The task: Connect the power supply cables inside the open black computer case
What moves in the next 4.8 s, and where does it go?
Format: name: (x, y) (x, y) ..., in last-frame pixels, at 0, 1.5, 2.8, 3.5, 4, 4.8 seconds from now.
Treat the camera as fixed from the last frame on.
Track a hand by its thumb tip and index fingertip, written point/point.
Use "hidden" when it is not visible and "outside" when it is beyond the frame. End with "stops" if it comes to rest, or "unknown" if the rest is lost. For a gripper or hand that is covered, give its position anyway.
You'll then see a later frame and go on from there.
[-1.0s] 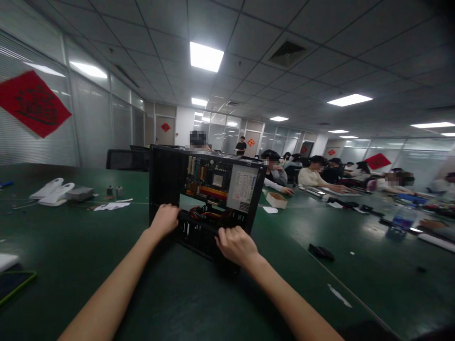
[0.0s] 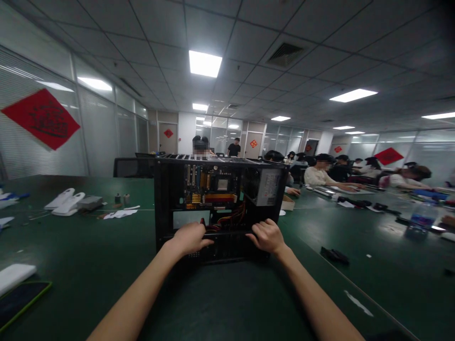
multicolored power cable bundle with connector: (223, 221) (208, 213) (252, 200) (248, 208) (237, 205) (240, 207)
left hand: (212, 242)/(204, 235) (210, 218)/(204, 221) (237, 223)/(240, 194) (238, 223)/(239, 195) (232, 217)/(237, 192) (223, 204)/(219, 199)
right hand: (248, 232)/(256, 234) (205, 227)/(207, 226) (235, 210)/(240, 222) (231, 204)/(234, 219) (225, 213)/(221, 213) (230, 197)/(231, 206)

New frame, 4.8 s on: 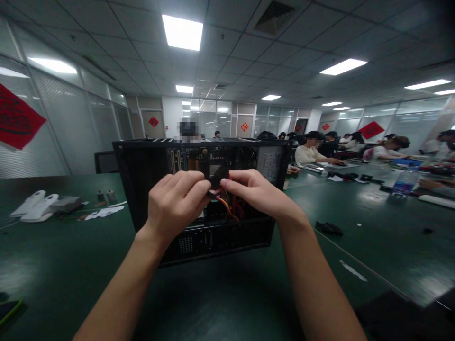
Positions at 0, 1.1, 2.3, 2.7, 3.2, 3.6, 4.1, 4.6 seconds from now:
multicolored power cable bundle with connector: (224, 197) (211, 199) (216, 208) (216, 208) (212, 205) (213, 207) stops
left hand: (210, 192)/(206, 186) (203, 195)/(204, 188) (210, 200)/(209, 200) stops
right hand: (218, 183)/(220, 193) (216, 191)/(203, 181) (225, 202)/(222, 200) (222, 203)/(220, 201) (218, 200)/(213, 198) (220, 201)/(216, 198) stops

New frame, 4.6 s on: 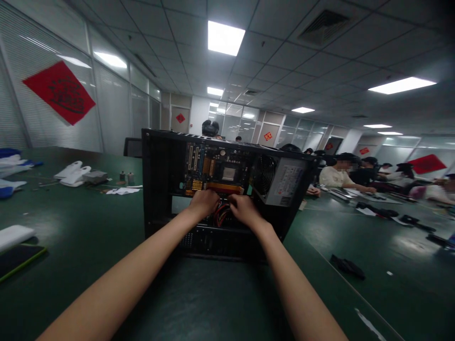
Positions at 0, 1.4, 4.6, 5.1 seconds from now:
left hand: (220, 201)/(216, 203) (214, 218)/(208, 226) unknown
right hand: (231, 204)/(226, 202) (241, 225)/(250, 231) unknown

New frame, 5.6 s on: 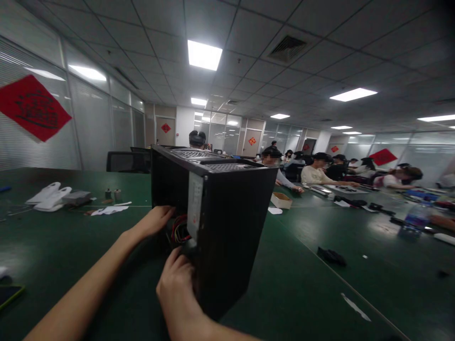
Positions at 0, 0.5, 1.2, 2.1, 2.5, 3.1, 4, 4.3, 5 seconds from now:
black computer case: (208, 229) (215, 203) stops
multicolored power cable bundle with connector: (179, 231) (179, 231) (219, 217) (232, 203) (232, 203) (233, 202) (226, 216) (224, 216) (222, 216)
right hand: (160, 281)/(154, 263) (235, 231)/(241, 230) (211, 224)/(211, 218) (232, 178)/(227, 185) (235, 178)/(228, 190) (235, 177)/(228, 184) (234, 207)/(231, 205) (233, 210)/(230, 207) (230, 215)/(228, 212)

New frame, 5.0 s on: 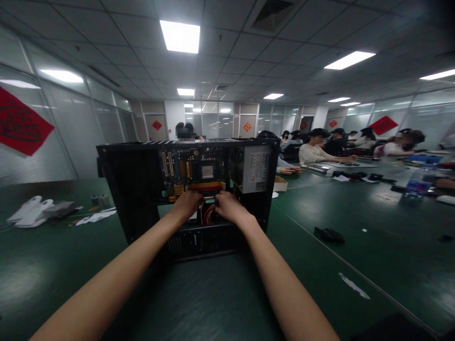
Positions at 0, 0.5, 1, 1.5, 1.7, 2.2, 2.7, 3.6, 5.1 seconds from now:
black computer case: (197, 199) (197, 199) (197, 199) (197, 199) (197, 199) (197, 199) (197, 199) (189, 205) (182, 226)
multicolored power cable bundle with connector: (208, 210) (200, 208) (202, 210) (204, 210) (205, 210) (204, 209) (205, 217) stops
left hand: (201, 201)/(203, 202) (201, 203)/(205, 202) (201, 201)/(204, 203) (203, 201)/(204, 204) (203, 201)/(204, 204) (199, 200)/(201, 203) (192, 219)/(185, 231) (193, 231)/(184, 235) (153, 208)/(159, 219)
right hand: (217, 208)/(216, 205) (212, 200)/(207, 201) (213, 197)/(210, 198) (216, 200)/(212, 200) (216, 198)/(213, 200) (215, 199)/(215, 200) (225, 203)/(232, 209) (225, 227)/(236, 227) (170, 274)/(175, 263)

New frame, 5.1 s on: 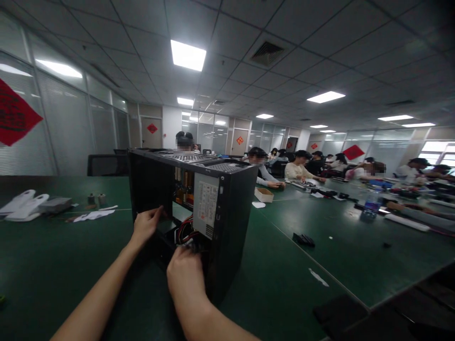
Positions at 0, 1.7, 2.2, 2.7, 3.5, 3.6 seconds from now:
black computer case: (192, 223) hidden (188, 225) (200, 202) (205, 204) (205, 205)

